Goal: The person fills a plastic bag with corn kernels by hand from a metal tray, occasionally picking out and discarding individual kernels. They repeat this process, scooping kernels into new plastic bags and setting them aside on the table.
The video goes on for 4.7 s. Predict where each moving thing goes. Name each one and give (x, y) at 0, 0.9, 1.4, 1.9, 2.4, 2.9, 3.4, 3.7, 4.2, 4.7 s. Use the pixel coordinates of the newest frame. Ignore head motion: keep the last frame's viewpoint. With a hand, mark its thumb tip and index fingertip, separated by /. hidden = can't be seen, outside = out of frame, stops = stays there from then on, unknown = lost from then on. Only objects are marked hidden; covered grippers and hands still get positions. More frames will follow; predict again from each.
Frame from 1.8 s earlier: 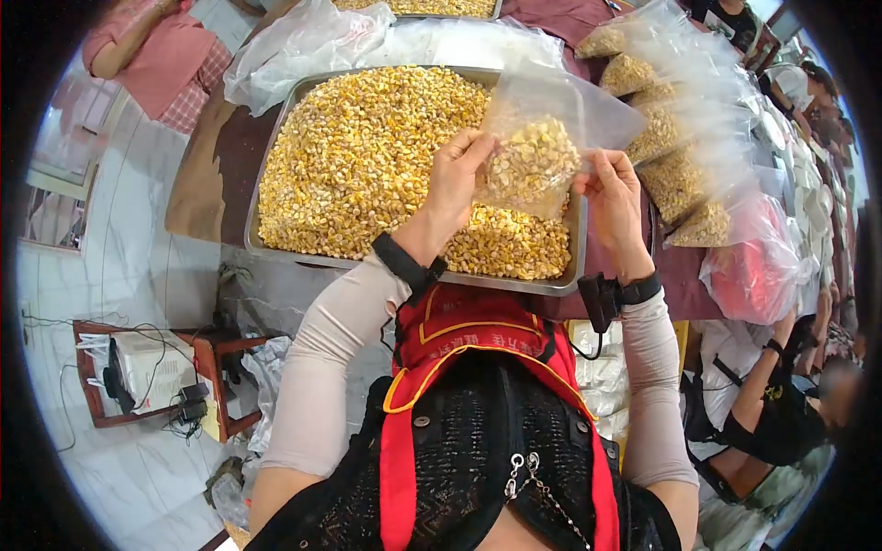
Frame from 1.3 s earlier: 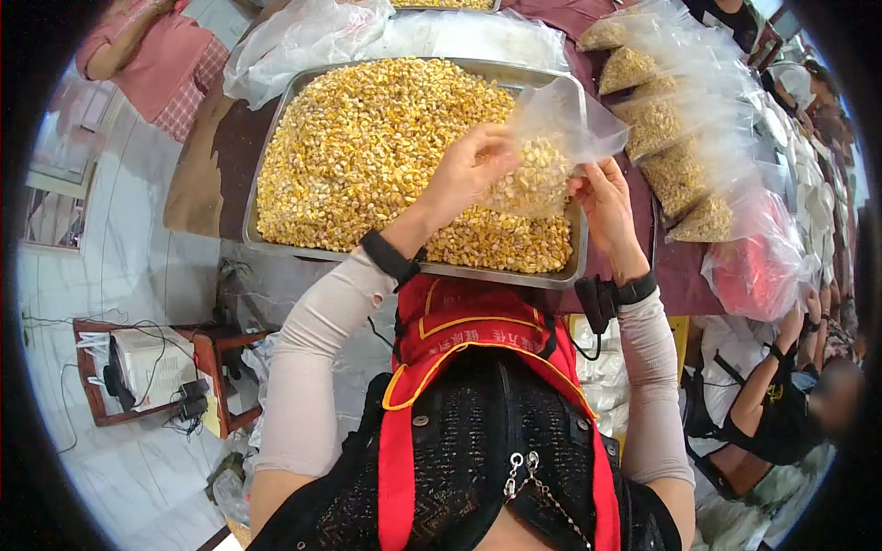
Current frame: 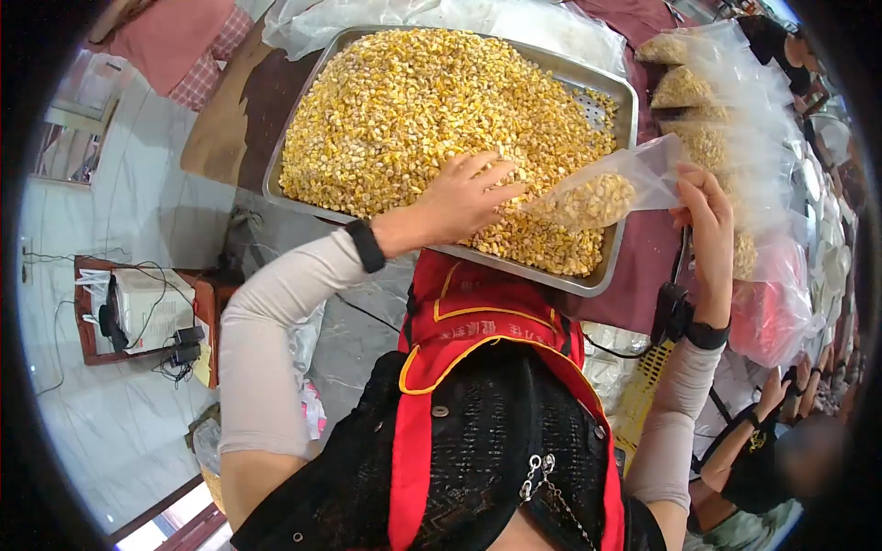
handful of corn kernels: hidden hidden hidden hidden (498, 120) (558, 59) (642, 99) hidden hidden hidden
left hand: (500, 212)/(519, 180) (516, 144)/(521, 128) (460, 123)/(470, 104) (513, 149)/(520, 136) (497, 92)/(508, 92) (551, 1)/(577, 30) (635, 26)/(642, 75) (558, 37)/(562, 65) (535, 188)/(535, 174) (469, 85)/(485, 83)
right hand: (685, 182)/(677, 175) (678, 203)/(663, 171) (684, 194)/(659, 149) (676, 195)/(649, 136) (649, 173)/(621, 132) (645, 160)/(619, 126) (652, 165)/(627, 119) (665, 177)/(641, 130) (662, 182)/(634, 136) (659, 183)/(629, 134)

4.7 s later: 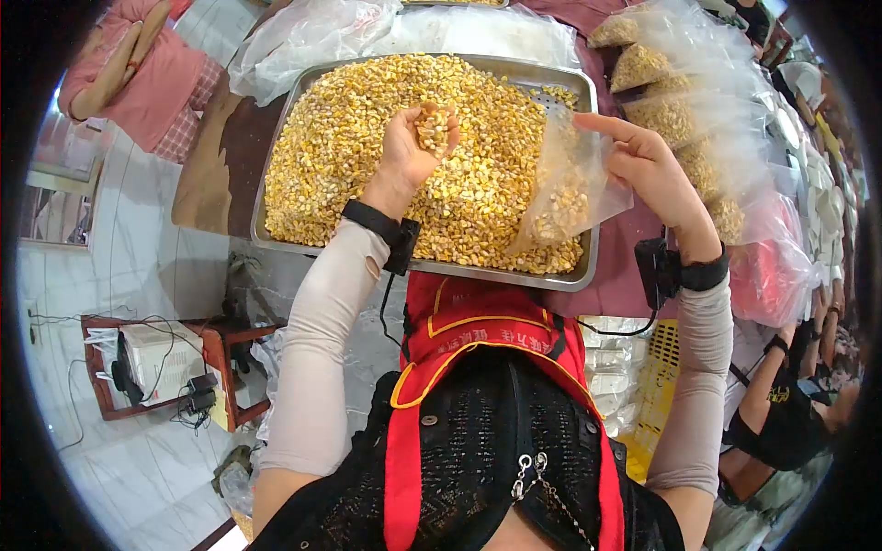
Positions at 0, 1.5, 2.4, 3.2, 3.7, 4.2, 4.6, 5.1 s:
handful of corn kernels: hidden hidden hidden hidden hidden hidden (455, 136) (499, 67)
left hand: (421, 108)/(436, 103) (525, 173)/(524, 161) (459, 47)/(481, 60) (582, 30)/(596, 65) (522, 143)/(520, 128) (481, 158)/(478, 149) (450, 114)/(467, 115) (487, 15)/(507, 39)
right hand: (614, 166)/(576, 125) (617, 164)/(583, 126) (606, 166)/(575, 128) (614, 161)/(587, 124) (623, 173)/(595, 134) (624, 174)/(591, 133) (619, 167)/(584, 127) (603, 153)/(574, 130)

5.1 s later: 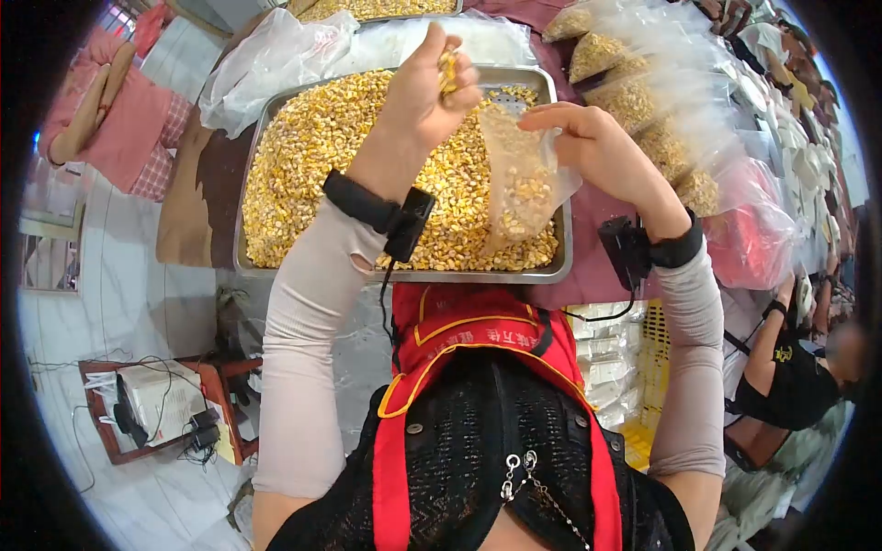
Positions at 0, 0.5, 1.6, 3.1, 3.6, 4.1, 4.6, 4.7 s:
clear plastic bag of corn kernels: (525, 176) (532, 182) (541, 180) (538, 125) (538, 146) (546, 165) (531, 143) (530, 142)
handful of corn kernels: (448, 73) (530, 89) hidden hidden hidden hidden hidden hidden
left hand: (431, 25)/(453, 45) (521, 27)/(534, 63) (526, 219)/(507, 165) (525, 205)/(531, 150) (509, 208)/(511, 163) (502, 215)/(511, 177) (445, 158)/(443, 133) (429, 171)/(427, 145)
right hand: (559, 142)/(528, 123) (564, 150)/(541, 121) (562, 148)/(546, 142) (539, 198)/(547, 134) (587, 156)/(570, 98) (613, 189)/(605, 147) (584, 151)/(594, 147) (580, 144)/(590, 144)

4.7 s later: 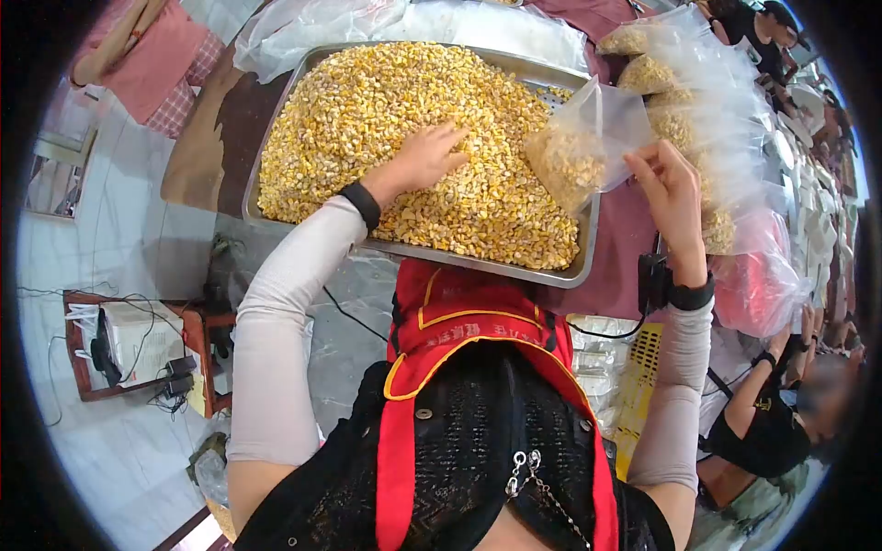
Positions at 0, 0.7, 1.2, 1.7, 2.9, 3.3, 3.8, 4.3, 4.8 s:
clear plastic bag of corn kernels: (583, 146) (578, 142) (582, 147) (587, 150) (592, 156) (600, 167) (591, 155) (593, 146) (593, 147)
left hand: (468, 153)/(469, 126) (470, 174)/(467, 165) (510, 159)/(511, 145) (472, 156)/(463, 153) (613, 19)/(614, 41) (664, 83)/(639, 102) (641, 83)/(644, 81) (516, 173)/(517, 163) (479, 143)/(471, 141)
right hand: (631, 159)/(640, 161) (616, 148)/(625, 144) (620, 166)/(627, 159) (619, 173)/(626, 164) (615, 179)/(619, 166) (618, 179)/(621, 167) (620, 175)/(627, 165) (636, 158)/(640, 155) (635, 169)/(641, 162)

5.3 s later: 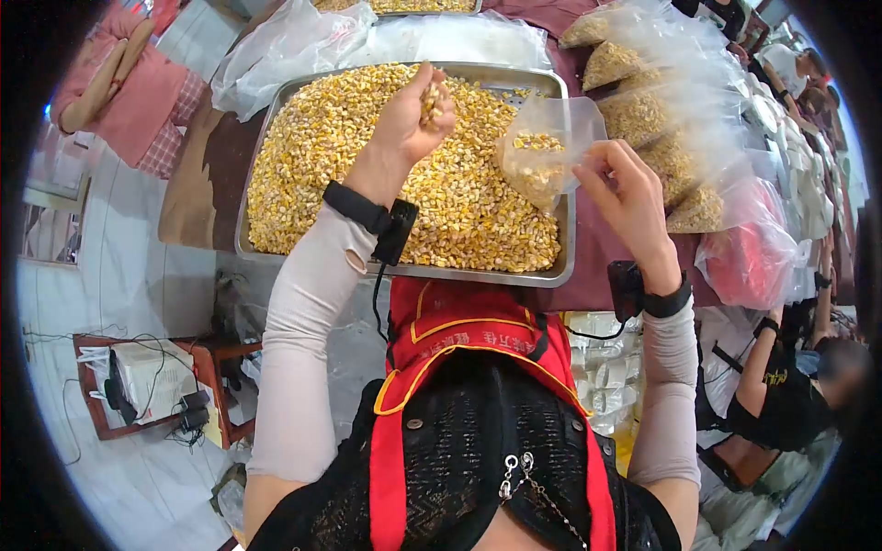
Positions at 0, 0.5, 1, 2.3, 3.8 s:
left hand: (422, 63)/(436, 76) (600, 51)/(583, 74) (610, 71)/(586, 87) (525, 157)/(534, 118) (493, 128)/(506, 131)
right hand: (581, 171)/(592, 160) (585, 174)/(589, 159) (585, 172)/(589, 157) (588, 154)/(594, 150) (542, 217)/(551, 161)

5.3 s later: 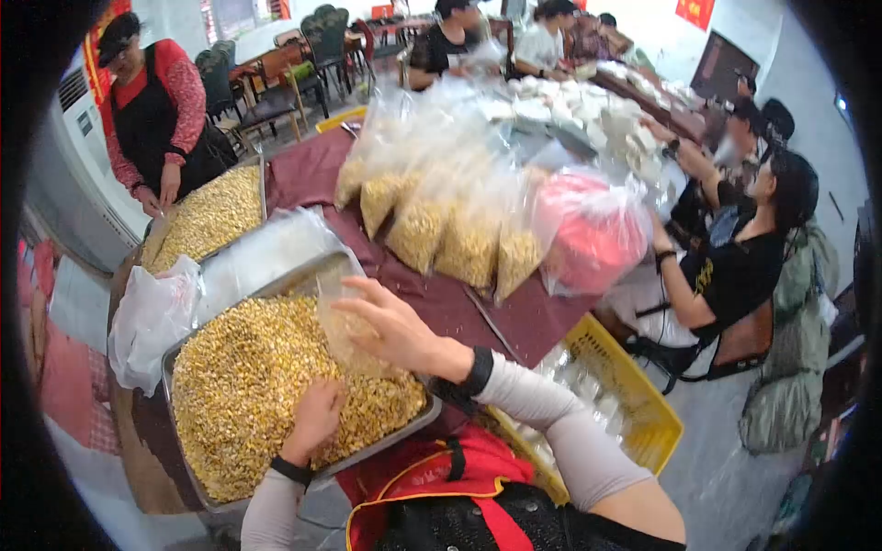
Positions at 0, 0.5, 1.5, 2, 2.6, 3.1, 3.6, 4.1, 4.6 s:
clear plastic bag of corn kernels: (351, 324) (338, 342) (315, 337) (332, 349) (334, 354) (334, 355) (329, 359) (335, 352) (335, 359)
left hand: (340, 397)/(337, 390) (333, 419)/(335, 410) (315, 414)/(311, 404) (337, 422)/(331, 409) (341, 423)/(333, 414) (330, 409)/(323, 399) (335, 408)/(332, 398) (329, 396)/(327, 397) (347, 395)/(349, 382)
right hand: (356, 337)/(338, 293) (365, 350)/(364, 337) (341, 355)/(342, 344) (351, 356)/(361, 344) (357, 360)/(362, 349) (361, 360)/(363, 348) (347, 362)/(353, 358) (364, 352)/(367, 347) (354, 352)/(357, 346)

